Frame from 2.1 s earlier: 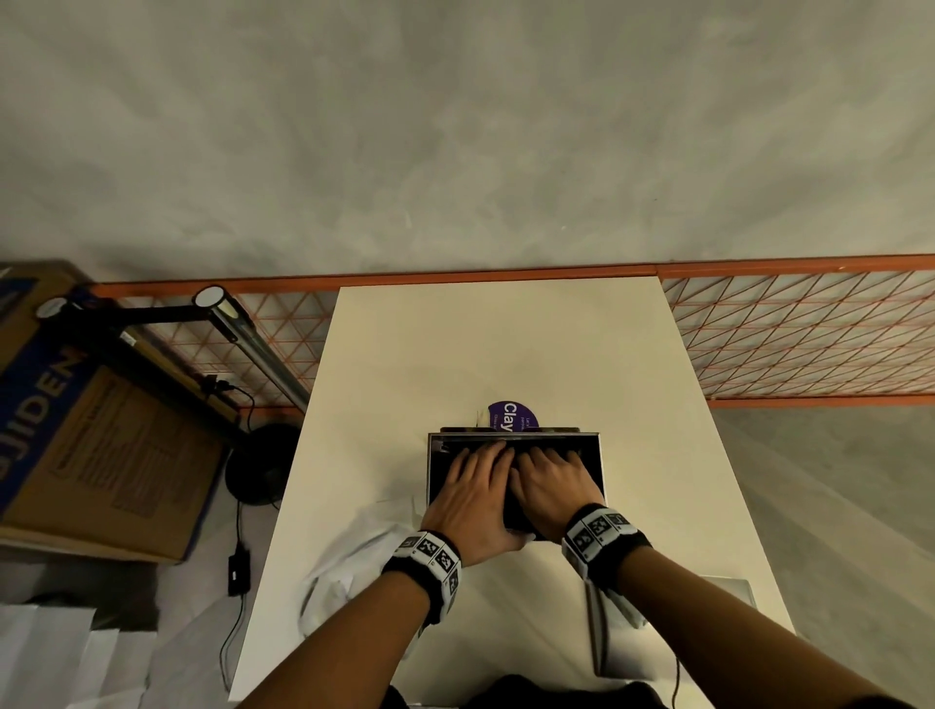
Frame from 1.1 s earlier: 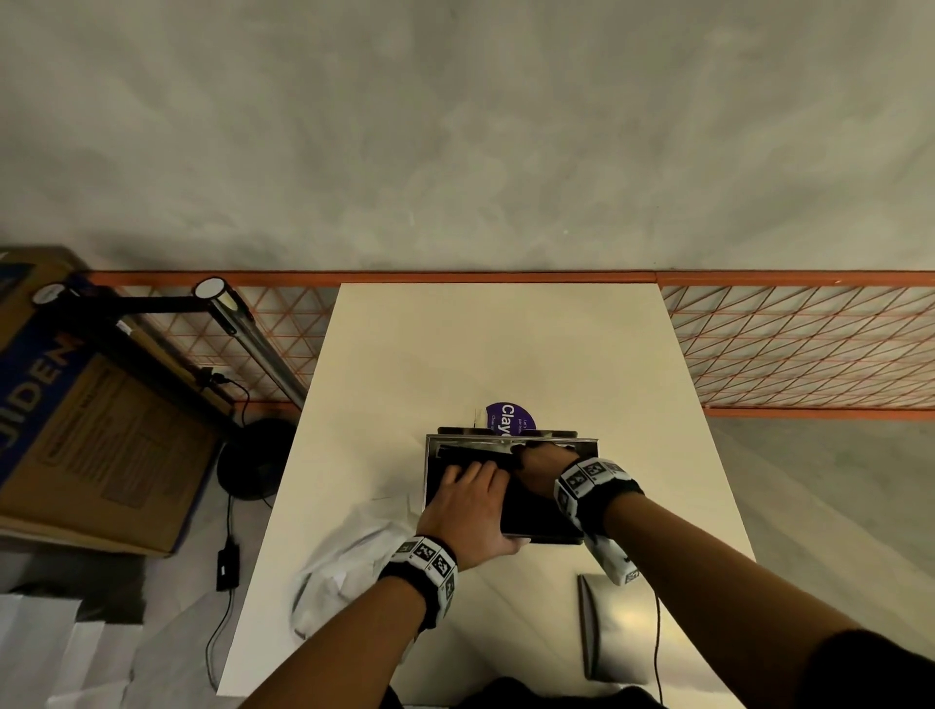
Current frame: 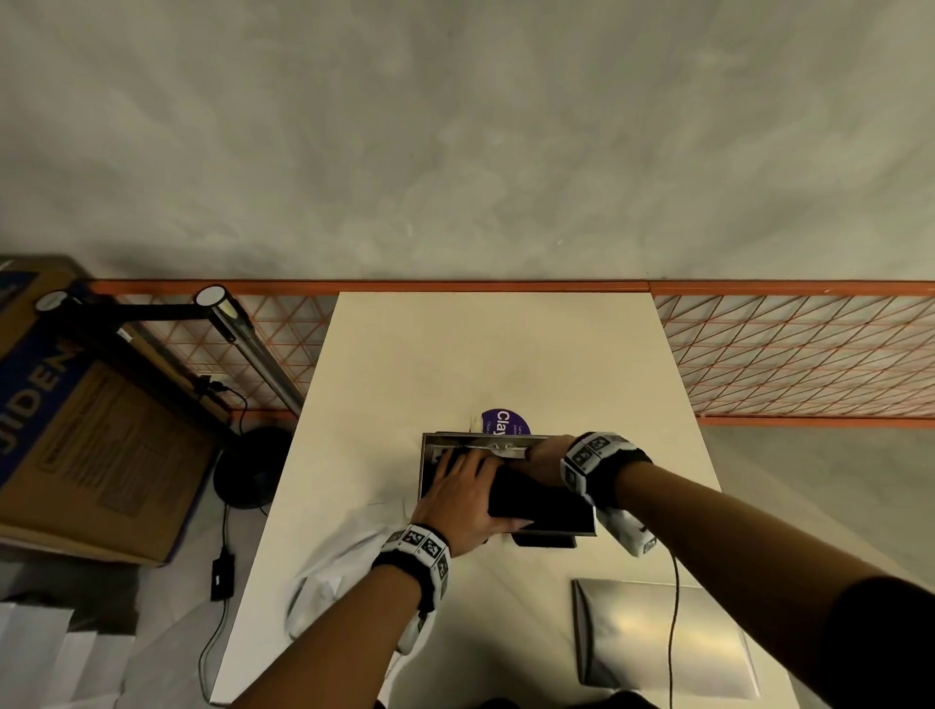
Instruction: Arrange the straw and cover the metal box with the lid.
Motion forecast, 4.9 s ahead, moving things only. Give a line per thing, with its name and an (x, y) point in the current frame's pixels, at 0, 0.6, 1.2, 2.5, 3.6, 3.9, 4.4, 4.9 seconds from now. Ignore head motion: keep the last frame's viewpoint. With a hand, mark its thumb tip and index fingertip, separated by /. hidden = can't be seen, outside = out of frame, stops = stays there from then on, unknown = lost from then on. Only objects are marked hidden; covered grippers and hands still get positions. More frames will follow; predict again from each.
bunch of black straws: (516, 491) (522, 456) (521, 458) (522, 455) (531, 460) (531, 460) (532, 458) (521, 455)
left hand: (529, 520)/(501, 467) (516, 466)/(499, 423) (513, 491)/(507, 429) (524, 488)/(512, 423) (535, 505)/(528, 420) (540, 508)/(526, 416) (541, 502)/(527, 413) (533, 494)/(506, 405)
right hand: (505, 461)/(507, 455) (543, 405)/(546, 442) (537, 493)/(529, 465) (591, 444)/(583, 455) (568, 452)/(574, 446) (575, 448)/(578, 440) (563, 444)/(569, 443) (550, 440)/(564, 443)

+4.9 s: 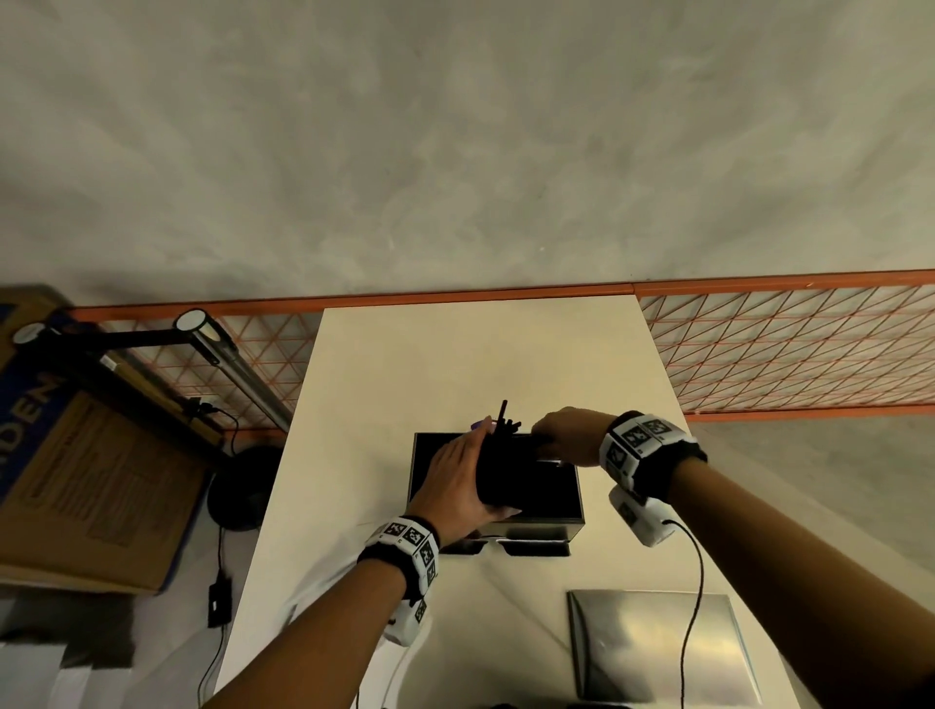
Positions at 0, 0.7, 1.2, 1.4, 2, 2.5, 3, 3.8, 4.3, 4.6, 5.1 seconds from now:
left hand: (521, 508)/(490, 419) (516, 496)/(488, 416) (505, 507)/(479, 434) (499, 488)/(485, 452) (519, 518)/(490, 447) (527, 512)/(483, 442) (525, 510)/(484, 440) (479, 485)/(489, 448) (481, 509)/(497, 441) (490, 498)/(509, 450) (510, 512)/(492, 446)
right hand: (535, 452)/(550, 455) (695, 405)/(691, 415) (524, 472)/(530, 462) (515, 453)/(539, 450) (558, 442)/(551, 433) (544, 438)/(538, 435) (594, 385)/(580, 385) (560, 432)/(558, 427) (531, 460)/(544, 436) (514, 465)/(511, 456) (515, 470)/(518, 468)

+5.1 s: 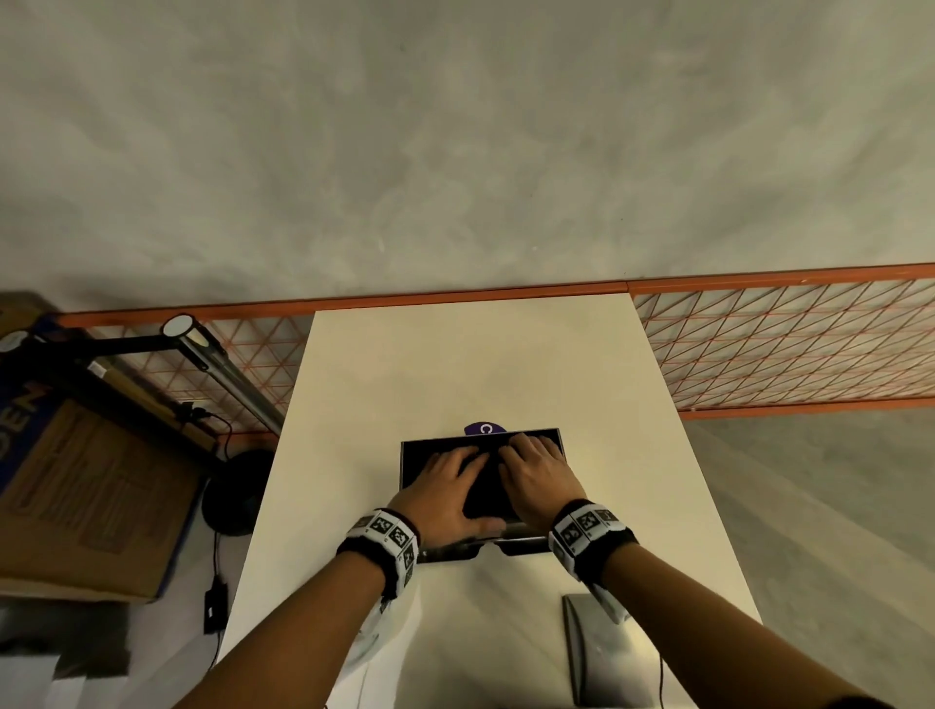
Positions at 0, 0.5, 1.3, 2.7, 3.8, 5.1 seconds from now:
bunch of black straws: (486, 475) (484, 495) (486, 512) (485, 518) stops
left hand: (503, 518)/(485, 450) (497, 550)/(487, 488) (505, 558)/(480, 500) (508, 559)/(474, 471) (502, 562)/(481, 502) (503, 565)/(483, 503)
right hand: (507, 475)/(511, 472) (484, 501)/(480, 488) (484, 495)/(477, 477) (474, 497)/(477, 479) (504, 567)/(496, 502) (509, 573)/(492, 506)

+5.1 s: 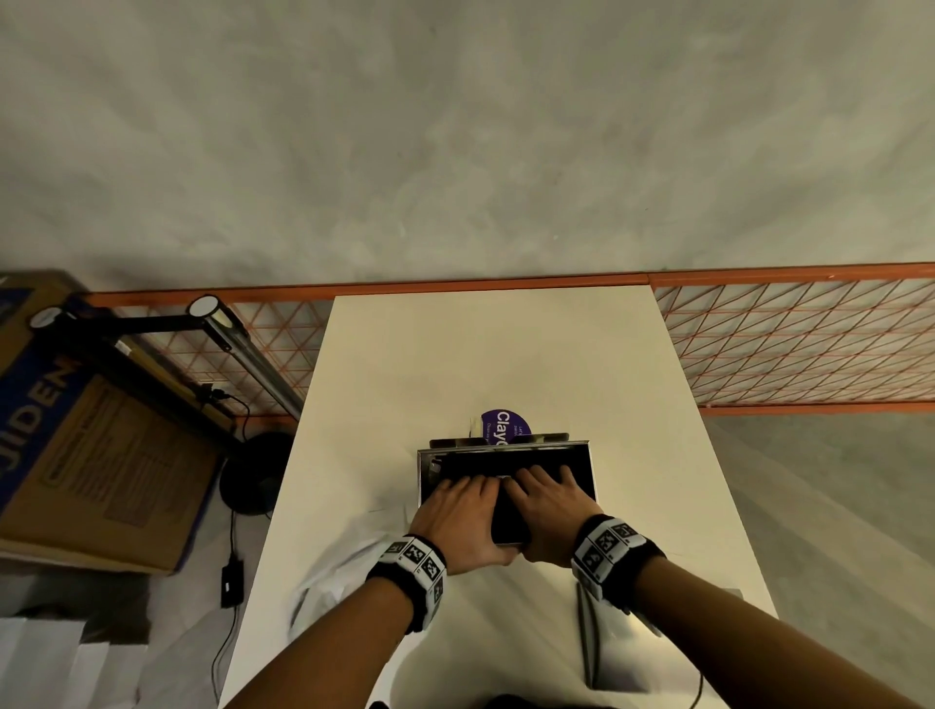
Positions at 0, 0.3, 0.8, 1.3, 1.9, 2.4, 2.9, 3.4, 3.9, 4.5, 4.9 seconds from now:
bunch of black straws: (505, 504) (507, 504) (507, 502) (509, 502) (509, 505) (509, 503) (509, 492) (506, 484) (506, 479) stops
left hand: (521, 548)/(502, 487) (521, 550)/(503, 488) (520, 549)/(501, 494) (523, 552)/(506, 493) (514, 557)/(504, 500) (514, 555)/(503, 496) (517, 535)/(494, 486) (521, 538)/(497, 493) (522, 536)/(503, 480) (521, 537)/(503, 485) (520, 529)/(498, 481)
right hand: (527, 556)/(511, 490) (527, 558)/(515, 491) (529, 557)/(513, 483) (514, 556)/(510, 479) (517, 494)/(538, 497) (511, 484)/(520, 478) (528, 547)/(523, 483) (531, 542)/(525, 494) (530, 553)/(517, 494) (528, 551)/(522, 496) (525, 540)/(512, 478)

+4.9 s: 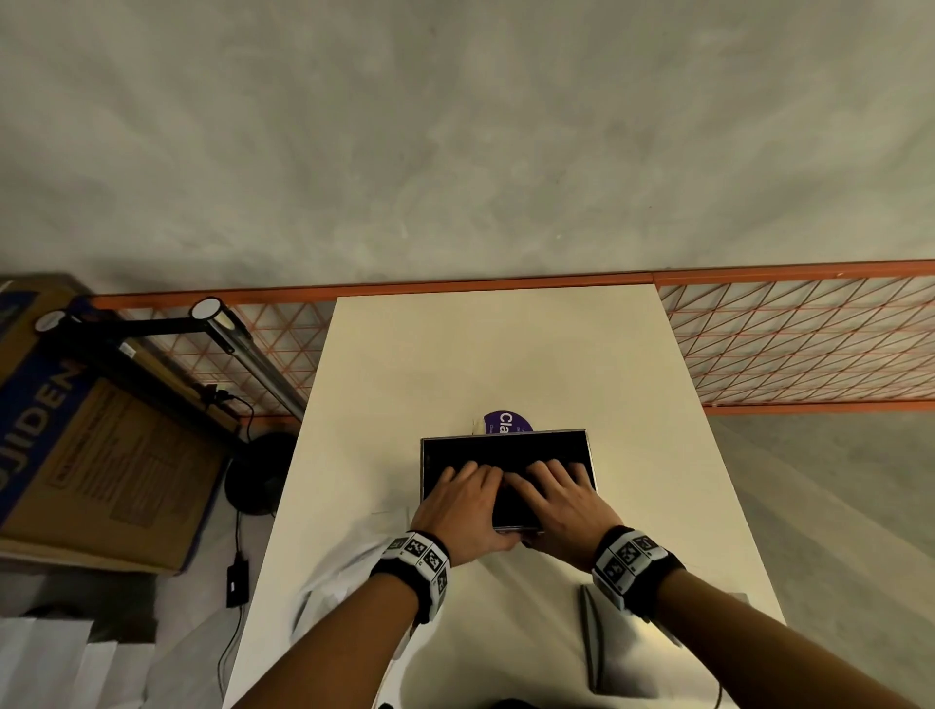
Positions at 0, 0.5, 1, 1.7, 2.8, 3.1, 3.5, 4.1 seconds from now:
left hand: (522, 533)/(500, 484) (524, 529)/(501, 490) (525, 534)/(508, 485) (495, 543)/(498, 514) (494, 551)/(490, 523) (494, 551)/(486, 539) (492, 549)/(487, 540) (496, 542)/(485, 533)
right hand: (528, 544)/(515, 482) (528, 551)/(523, 503) (528, 540)/(516, 511) (531, 543)/(504, 503) (517, 561)/(503, 530) (524, 561)/(508, 524) (519, 561)/(516, 546) (519, 544)/(500, 517)

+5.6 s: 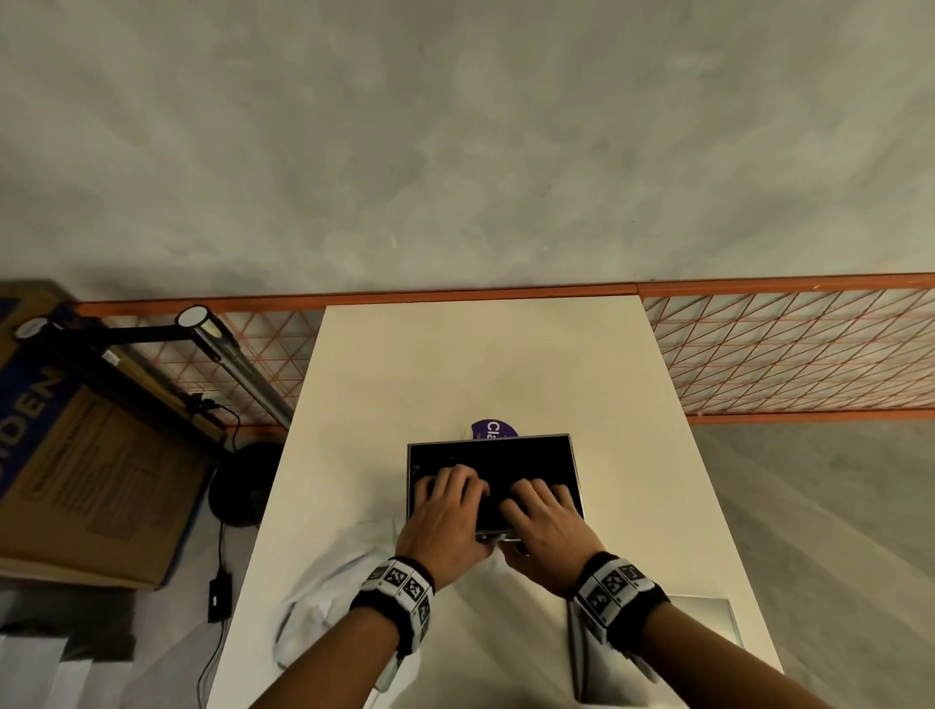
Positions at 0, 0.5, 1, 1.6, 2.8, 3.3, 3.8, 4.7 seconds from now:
open rectangular metal box: (494, 490) (494, 490) (493, 447) (467, 462) (496, 491) stops
bunch of black straws: (494, 481) (495, 472) (491, 435) (460, 452) (490, 479) stops
left hand: (495, 542)/(482, 500) (481, 490)/(472, 482) (410, 450)/(404, 456) (388, 484)/(385, 494) (414, 492)/(412, 489) stops
right hand: (503, 551)/(506, 516) (535, 462)/(538, 452) (583, 447)/(581, 449) (552, 432)/(551, 432) (504, 476)/(503, 449) (533, 469)/(546, 457) (497, 479)/(491, 469) (527, 469)/(550, 456)

